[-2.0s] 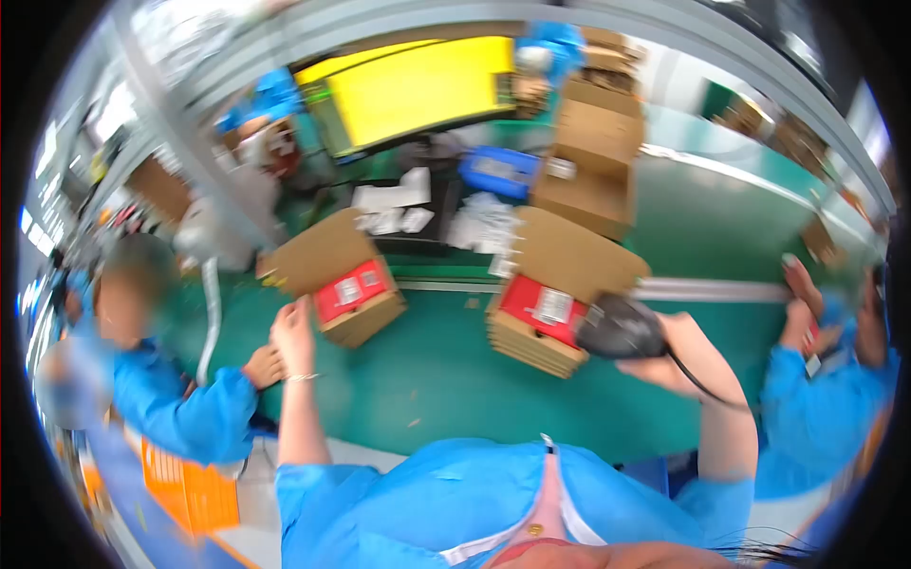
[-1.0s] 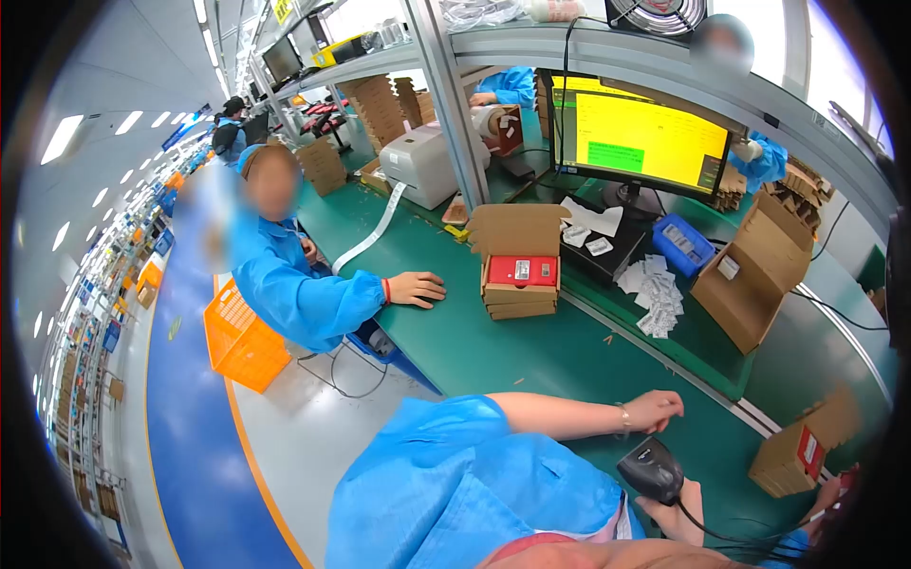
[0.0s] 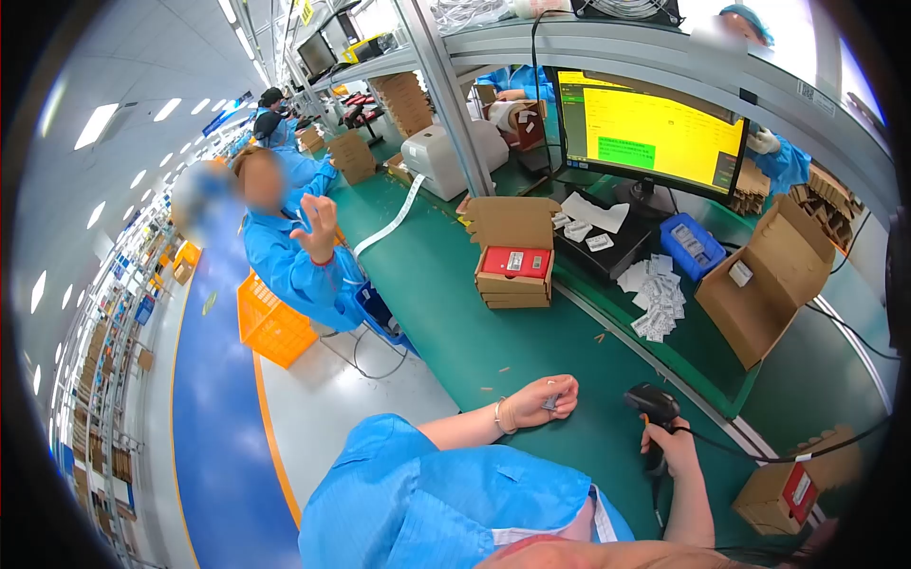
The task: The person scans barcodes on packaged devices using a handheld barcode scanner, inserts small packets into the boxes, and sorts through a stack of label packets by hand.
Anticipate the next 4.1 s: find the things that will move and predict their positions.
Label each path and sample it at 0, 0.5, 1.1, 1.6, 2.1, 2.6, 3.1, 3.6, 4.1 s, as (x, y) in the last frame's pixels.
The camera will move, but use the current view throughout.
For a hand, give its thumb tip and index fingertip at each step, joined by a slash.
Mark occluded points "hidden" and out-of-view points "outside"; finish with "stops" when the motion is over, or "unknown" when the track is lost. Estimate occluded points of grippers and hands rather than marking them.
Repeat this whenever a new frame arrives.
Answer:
black handheld barcode scanner: (653, 405) (659, 406) (635, 445) (592, 500) (578, 472) (599, 445) (606, 435) (602, 465) (599, 436)
open cardboard box with red device: (514, 260) (514, 260) (514, 277) (564, 378) (575, 412) stops
bunch of small white label packets: (551, 403) hidden hidden hidden (509, 392) (505, 378) (524, 388) (557, 393) hidden
left hand: (568, 379)/(571, 394) (496, 292)/(497, 295) (485, 271)/(485, 273) (539, 354)/(542, 353) (523, 384)/(542, 383) (526, 386)/(531, 389) (541, 376)/(554, 383) (575, 412)/(570, 409) (486, 278)/(474, 272)
right hand: (648, 429)/(645, 421) (650, 423)/(649, 418) (610, 469)/(620, 454) (568, 530)/(600, 491) (559, 497)/(579, 477) (576, 477)/(606, 456) (592, 460)/(612, 459) (580, 491)/(606, 469) (583, 460)/(604, 452)

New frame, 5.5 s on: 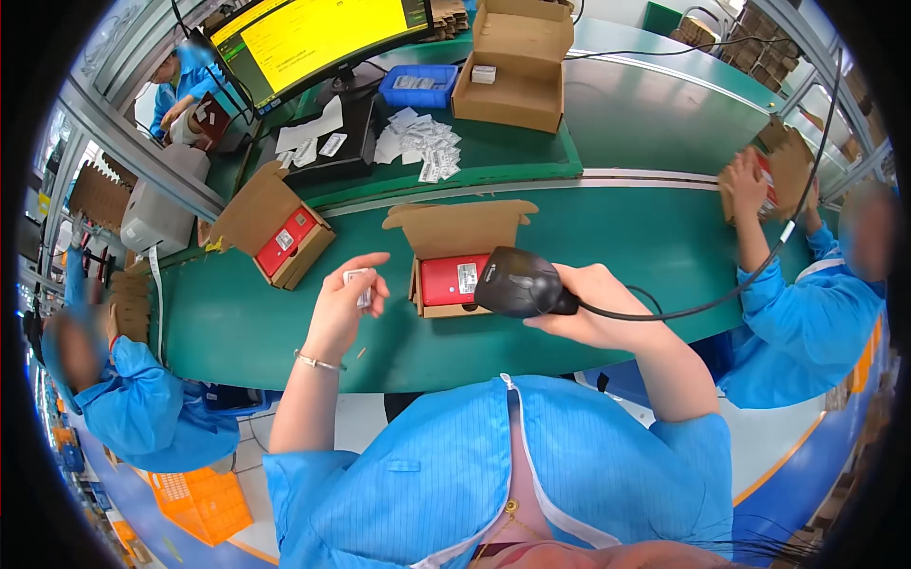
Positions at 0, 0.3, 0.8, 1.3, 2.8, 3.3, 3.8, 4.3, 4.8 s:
black handheld barcode scanner: (522, 284) (515, 281) (514, 283) (499, 282) (527, 310) (518, 263) (488, 225) (478, 226) (489, 244)
open cardboard box with red device: (458, 276) (458, 276) (458, 276) (459, 272) (437, 272) stops
open cardboard box with red device: (286, 240) (286, 240) (286, 240) (286, 240) (368, 273) (458, 284) stops
bunch of small white label packets: (359, 287) (373, 305) (416, 285) hidden hidden (350, 260) (370, 239) hidden hidden
small white barcode packet: hidden hidden (427, 273) (436, 254) (436, 254) hidden hidden hidden hidden
small white barcode packet: hidden hidden hidden hidden hidden hidden (385, 231) (424, 232) (424, 232)
left hand: (374, 271)/(387, 258) (396, 292)/(403, 290) (448, 290)/(424, 282) (438, 316)/(421, 300) (333, 263)/(336, 261) (357, 237)/(366, 225) (404, 242)/(396, 246) (282, 247)/(277, 257) (274, 267)/(271, 275)
right hand: (535, 325)/(539, 289) (528, 317)/(544, 292) (529, 320)/(539, 293) (515, 319)/(517, 288) (542, 357)/(530, 298) (532, 306)/(534, 269) (499, 261)/(505, 237) (488, 262)/(496, 241) (499, 290)/(498, 251)

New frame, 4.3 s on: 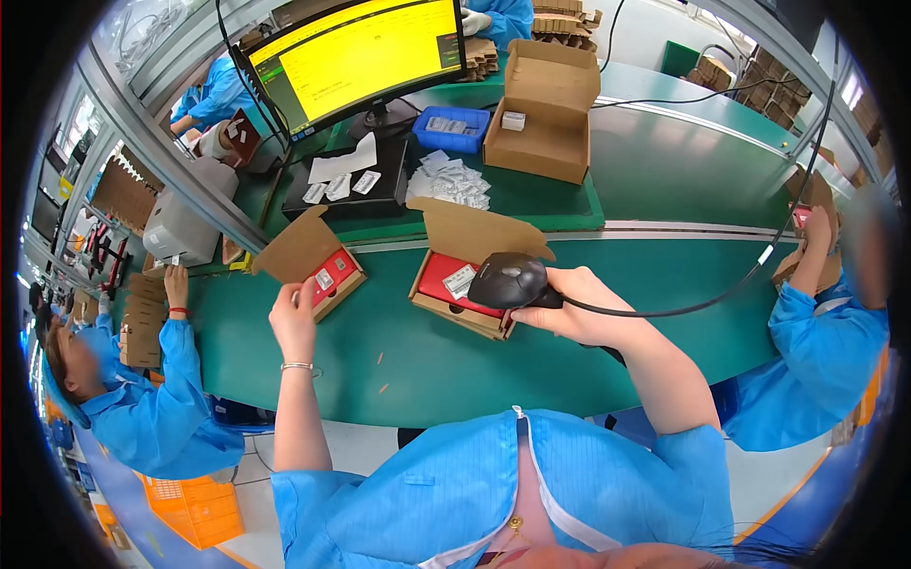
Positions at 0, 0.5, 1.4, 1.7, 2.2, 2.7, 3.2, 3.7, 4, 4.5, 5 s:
black handheld barcode scanner: (511, 282) (522, 301) (583, 333) (528, 276) (553, 290) (555, 359) (579, 335) (542, 288) (614, 296) (640, 259) (531, 292)
open cardboard box with red device: hidden hidden hidden hidden hidden hidden hidden hidden (529, 319) (724, 254) hidden
open cardboard box with red device: (464, 317) (464, 317) hidden hidden hidden hidden hidden hidden (530, 309) (726, 247) hidden
open cardboard box with red device: (461, 283) (461, 283) (461, 283) (461, 283) (461, 283) (461, 283) (461, 283) (461, 283) (529, 299) (728, 239) hidden
open cardboard box with red device: (329, 279) (325, 287) (503, 300) (503, 300) (503, 300) (503, 300) (503, 300) (503, 300) (538, 268) (730, 235) (730, 235)
bunch of small white label packets: hidden hidden (377, 261) (400, 309) (371, 320) (380, 325) hidden hidden hidden hidden (588, 372)
small white barcode packet: hidden hidden hidden hidden hidden hidden (490, 277) (490, 285) (533, 265) (733, 232) (733, 232)
left hand: (314, 280)/(307, 289) (301, 296)/(297, 303) (403, 248)/(402, 249) (394, 272)/(414, 296) (367, 294)/(389, 289) (397, 310)/(403, 304) (493, 283)/(458, 280) (446, 330)/(430, 307) (499, 303)/(489, 286) (622, 316)/(624, 305) (606, 385)/(607, 395)
right hand: (520, 316)/(526, 295) (529, 343)/(529, 307) (588, 378)/(581, 319) (538, 316)/(547, 294) (565, 330)/(562, 299) (568, 399)/(566, 364) (587, 378)/(581, 323) (555, 329)/(554, 297) (621, 341)/(617, 296) (639, 294)/(639, 279) (543, 326)/(539, 309)

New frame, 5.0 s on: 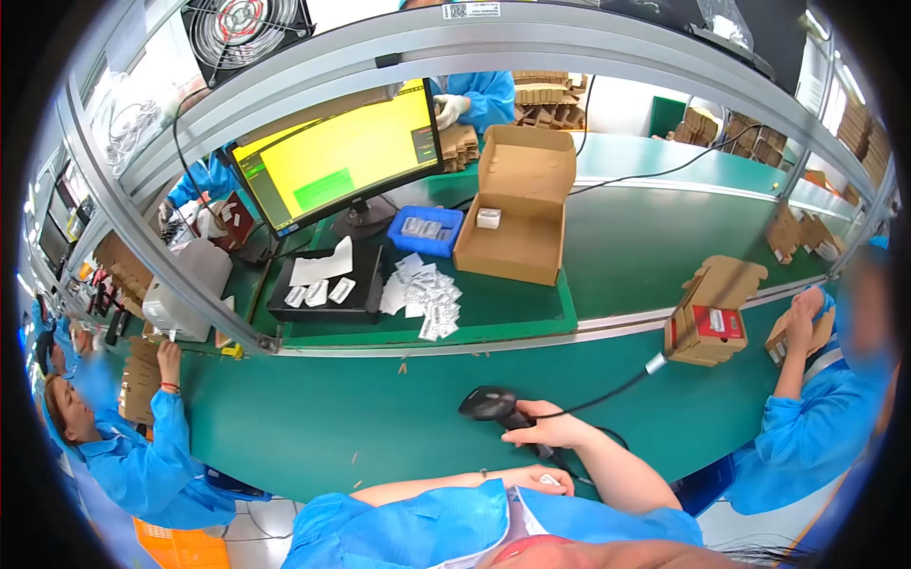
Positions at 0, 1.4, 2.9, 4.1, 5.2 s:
bunch of small white label packets: (549, 481) (540, 472) (535, 465) (544, 463) (538, 470)
left hand: (566, 493)/(570, 501) (558, 484)/(552, 494) (560, 475)/(564, 491) (565, 473)/(572, 482) (558, 479)/(565, 486)
right hand: (504, 439)/(504, 420) (519, 430)/(512, 419) stops

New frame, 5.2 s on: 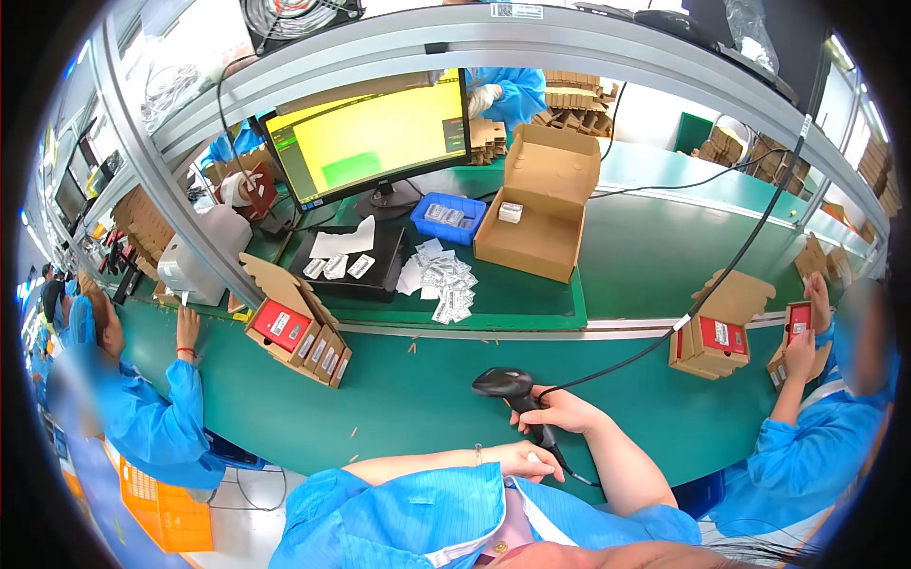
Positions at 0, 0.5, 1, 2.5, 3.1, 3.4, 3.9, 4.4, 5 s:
black handheld barcode scanner: (507, 385) (508, 386) (506, 414) (496, 403) (503, 417) (494, 410) (489, 427) (485, 455) (505, 436)
open cardboard box with red device: (280, 324) (280, 324) (286, 321) (452, 407) stops
open cardboard box with red device: (299, 343) (299, 343) (299, 343) (299, 343) (299, 343) (299, 343) (292, 331) (359, 374) (451, 409)
bunch of small white label packets: (534, 459) (241, 383) hidden (402, 399) hidden hidden hidden hidden (375, 375)
small white barcode packet: hidden hidden hidden (400, 392) (455, 398) (455, 398) (455, 398) (455, 398) hidden
left hand: (552, 470)/(559, 479) (228, 357)/(239, 357) (259, 308)/(256, 314) (418, 395)/(426, 390) (426, 390)/(412, 381) (264, 328)/(256, 328) (266, 322)/(263, 326) (332, 354)/(334, 357) (393, 376)/(401, 366)
right hand: (520, 418)/(514, 407) (520, 417)/(514, 408) (507, 444)/(514, 433) (501, 437)/(517, 418) (507, 452)/(522, 429) (500, 443)/(514, 419) (496, 466)/(499, 430) (492, 497)/(487, 453) (511, 477)/(519, 439)

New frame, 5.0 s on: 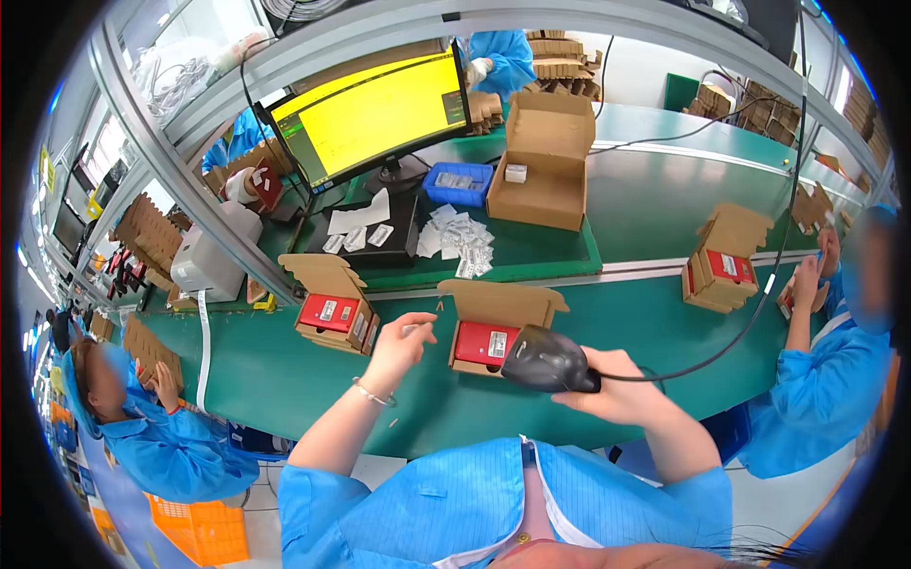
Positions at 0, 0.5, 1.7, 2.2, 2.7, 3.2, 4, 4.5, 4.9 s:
black handheld barcode scanner: (548, 361) (539, 339) (531, 372) (522, 391) (576, 379) (541, 348) (559, 361) (521, 328) (521, 329)
open cardboard box with red device: (329, 313) (329, 313) (329, 314) (391, 340) (471, 330) (484, 336) stops
bunch of small white label packets: (410, 330) (423, 353) hidden hidden hidden (403, 352) (478, 340) (480, 377) (470, 378)
small white barcode packet: hidden (425, 345) (493, 347) (493, 347) hidden hidden hidden hidden hidden
left hand: (429, 328)/(434, 319) (442, 347)/(447, 348) (301, 310)/(295, 313) (359, 329)/(355, 330) (430, 321)/(429, 324) (418, 339)/(429, 328) (502, 351)/(482, 350) (521, 395)/(516, 381) (490, 372)/(504, 379)
right hand: (559, 401)/(561, 363) (556, 369)/(558, 344) (546, 408)/(555, 382) (538, 428)/(531, 389) (583, 416)/(581, 376) (554, 382)/(570, 360) (570, 400)/(577, 369) (519, 383)/(523, 333) (521, 378)/(520, 346)

